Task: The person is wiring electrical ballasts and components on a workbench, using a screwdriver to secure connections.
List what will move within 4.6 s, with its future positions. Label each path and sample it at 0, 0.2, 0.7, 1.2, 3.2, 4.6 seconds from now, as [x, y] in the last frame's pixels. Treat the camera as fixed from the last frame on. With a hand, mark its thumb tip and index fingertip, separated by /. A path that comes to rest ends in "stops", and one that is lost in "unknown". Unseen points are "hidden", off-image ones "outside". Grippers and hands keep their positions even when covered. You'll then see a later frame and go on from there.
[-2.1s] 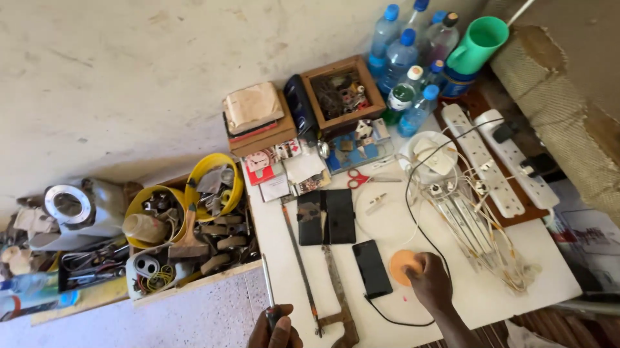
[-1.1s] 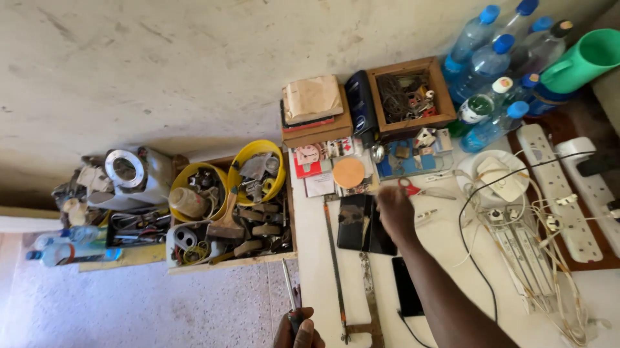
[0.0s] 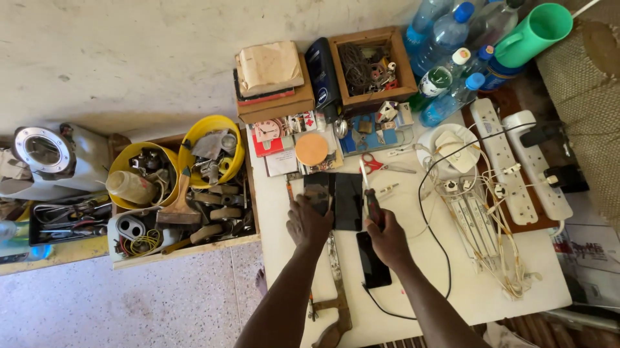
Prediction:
screwdriver with red and black handle: [370, 196] [362, 190] [355, 185] [382, 157] hidden hidden
hacksaw: [327, 266] [327, 266] [327, 266] [315, 223] [286, 243] [229, 193]
left hand: [332, 213]/[303, 199] [328, 220]/[314, 214] [342, 215]/[330, 212] [332, 230]/[326, 222] [117, 226]/[109, 219] [221, 233]/[219, 240]
right hand: [367, 219]/[376, 213] [360, 211]/[367, 210] [352, 203]/[359, 204] [388, 179]/[391, 169] [238, 307]/[241, 298] unknown

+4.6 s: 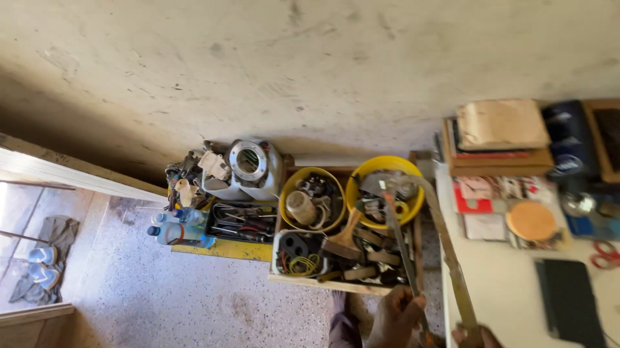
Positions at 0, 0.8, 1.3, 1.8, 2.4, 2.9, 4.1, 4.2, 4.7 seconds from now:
hacksaw: [429, 251] [357, 164] [361, 157] stops
screwdriver with orange and black handle: hidden hidden hidden hidden hidden hidden [244, 223] [239, 229] [234, 241]
left hand: [421, 297]/[417, 304] [271, 287]/[279, 284] [233, 240]/[238, 237] [248, 237]/[249, 238] [251, 227]/[240, 224] [234, 227]/[235, 220] [224, 235]/[229, 234] [225, 232]/[231, 233] [233, 235]/[239, 240]

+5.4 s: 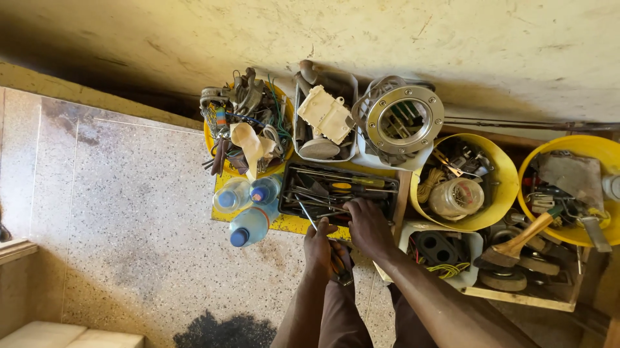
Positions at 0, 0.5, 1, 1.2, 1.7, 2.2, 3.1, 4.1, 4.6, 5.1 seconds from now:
screwdriver with orange and black handle: [325, 242] [321, 245] [315, 247] [316, 249] [316, 248] [309, 232] [313, 224] hidden hidden hidden
clear tester screwdriver: hidden hidden hidden hidden hidden hidden hidden [322, 199] [452, 347] hidden
left hand: [325, 222]/[328, 226] [325, 225]/[322, 219] [316, 230]/[317, 226] [318, 232]/[318, 228] [317, 234]/[318, 229] [311, 220]/[309, 217] [315, 213]/[316, 203] [318, 221]/[318, 218] [347, 234]/[365, 219] outside
right hand: [351, 223]/[345, 208] [362, 217]/[366, 198] [368, 212]/[366, 191] [367, 206]/[364, 201] [370, 208]/[366, 207] [342, 231]/[333, 225] [341, 237]/[334, 225] [343, 230]/[343, 225] outside/[449, 340] outside

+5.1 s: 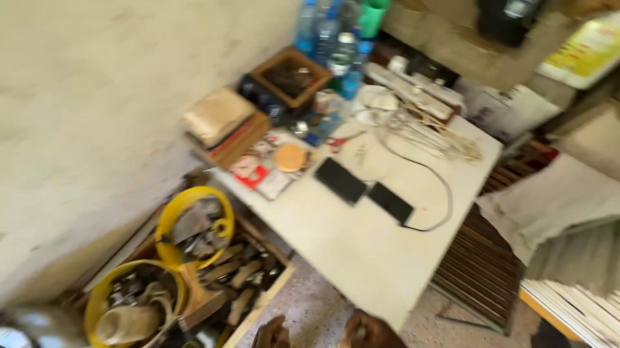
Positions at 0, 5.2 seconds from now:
left hand: [278, 328]/[285, 320] [367, 136]/[365, 128]
right hand: [344, 342]/[350, 335] [439, 160]/[441, 168]

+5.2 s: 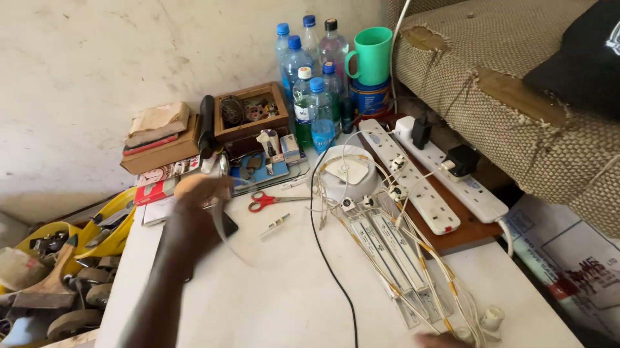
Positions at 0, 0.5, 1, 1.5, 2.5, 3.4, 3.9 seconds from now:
clear tester screwdriver: hidden [458, 281] [421, 275] [410, 253] [418, 304] [423, 302] [373, 303]
white ballasts with wires and lamp holders: [392, 256] [392, 256] [382, 259] [387, 255] [389, 299] [414, 306] [376, 319]
thin clear plastic loop: [232, 224] hidden hidden hidden hidden [266, 243] [266, 243]
left hand: [225, 195]/[235, 185] [368, 293]/[397, 253] outside/[387, 275] [337, 323]/[344, 290] outside/[321, 323] outside/[236, 320] outside
right hand: [442, 322]/[440, 339] [461, 297]/[452, 273] [416, 298]/[393, 278] [382, 285]/[411, 250] [391, 336]/[418, 294] outside/[425, 289] outside/[370, 292]

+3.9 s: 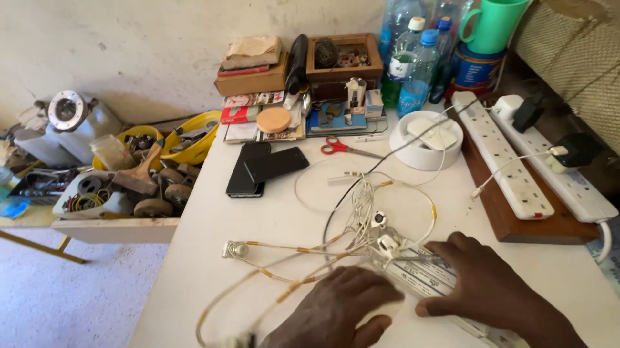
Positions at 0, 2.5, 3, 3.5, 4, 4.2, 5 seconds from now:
clear tester screwdriver: [428, 259] hidden hidden hidden hidden hidden [413, 173]
white ballasts with wires and lamp holders: [421, 277] hidden hidden [432, 250] [407, 239] [398, 234] [414, 232]
left hand: [387, 319]/[394, 291] [339, 294]/[348, 286] [313, 341]/[317, 308] [324, 306]/[327, 290] [307, 257]/[313, 245] [287, 227]/[309, 215] [361, 220]/[373, 214]

